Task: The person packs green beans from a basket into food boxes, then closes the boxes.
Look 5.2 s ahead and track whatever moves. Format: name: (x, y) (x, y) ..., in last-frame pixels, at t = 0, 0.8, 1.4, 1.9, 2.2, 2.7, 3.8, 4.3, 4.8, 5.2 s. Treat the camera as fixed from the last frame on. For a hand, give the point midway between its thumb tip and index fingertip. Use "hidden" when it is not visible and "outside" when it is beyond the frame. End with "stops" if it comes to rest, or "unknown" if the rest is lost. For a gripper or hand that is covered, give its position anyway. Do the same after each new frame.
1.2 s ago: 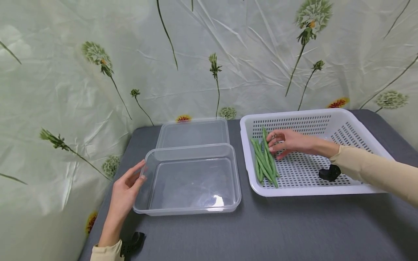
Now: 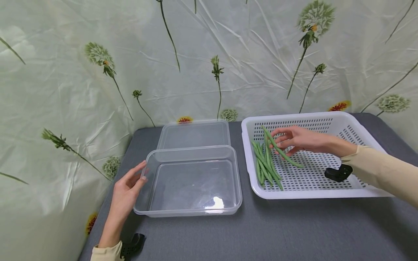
green bean: (280, 150) (280, 149) (265, 156) (248, 165) (235, 167) (227, 169) (216, 184) stops
right hand: (272, 143) (272, 139) (259, 144) (240, 153) (226, 156) (218, 160) (248, 138) (258, 143) (259, 151) (259, 154)

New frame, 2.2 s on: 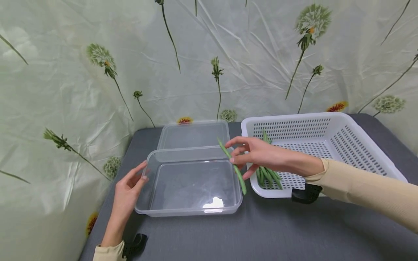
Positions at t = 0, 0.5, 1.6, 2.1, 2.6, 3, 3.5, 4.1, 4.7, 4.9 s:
green bean: (235, 167) (227, 169) (216, 184) stops
green bean: (267, 166) (267, 166) (267, 166) (267, 166) (267, 166) (267, 166) (267, 167) (269, 167) (271, 158) (270, 148)
right hand: (226, 155) (218, 159) (248, 138) (257, 143) (258, 150) (259, 153) (257, 156) (256, 157) (260, 144) (259, 134)

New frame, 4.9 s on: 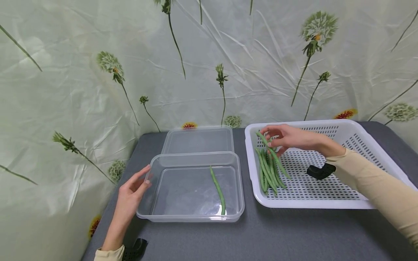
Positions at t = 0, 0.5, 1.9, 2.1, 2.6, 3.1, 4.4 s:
green bean: (274, 155) (261, 147) (222, 184) stops
right hand: (263, 140) (254, 132) (218, 156) (224, 151) (249, 142) (268, 142) (275, 153)

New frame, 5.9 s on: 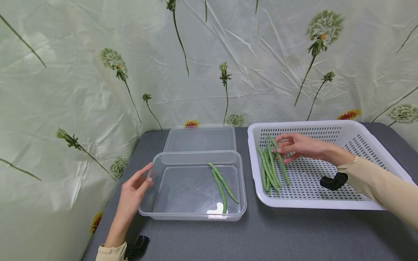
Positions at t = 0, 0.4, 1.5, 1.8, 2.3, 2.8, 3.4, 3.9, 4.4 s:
green bean: (281, 161) (278, 157) (247, 155) (238, 162) (220, 182) stops
right hand: (275, 149) (270, 143) (240, 142) (230, 147) (228, 150) (235, 148) (258, 146) (267, 143) (270, 150)

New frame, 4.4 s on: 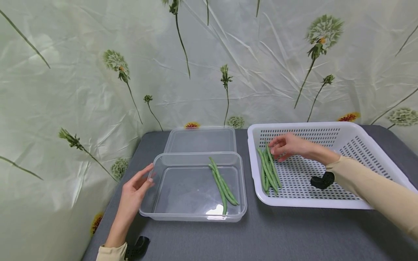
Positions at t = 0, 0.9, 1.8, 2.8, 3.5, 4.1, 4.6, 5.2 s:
green bean: (273, 167) (273, 166) (272, 152) (251, 157) (231, 169) (229, 188) stops
right hand: (270, 151) (267, 155) (264, 141) (243, 144) (231, 154) (239, 149) (260, 150) (269, 157)

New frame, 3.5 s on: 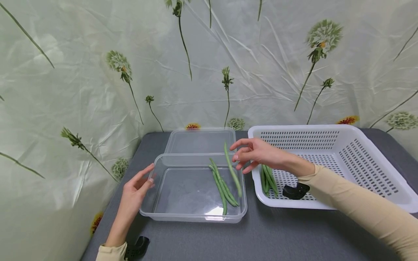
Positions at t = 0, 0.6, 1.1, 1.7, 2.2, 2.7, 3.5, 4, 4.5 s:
green bean: (232, 170) (229, 189) stops
green bean: (269, 177) (269, 177) (269, 177) (269, 177) (269, 177) (269, 177) (268, 175) (269, 175) (271, 168)
right hand: (232, 155) (240, 150) (261, 151) (269, 159) (267, 162) (265, 161) (262, 161) (261, 163) (262, 158)

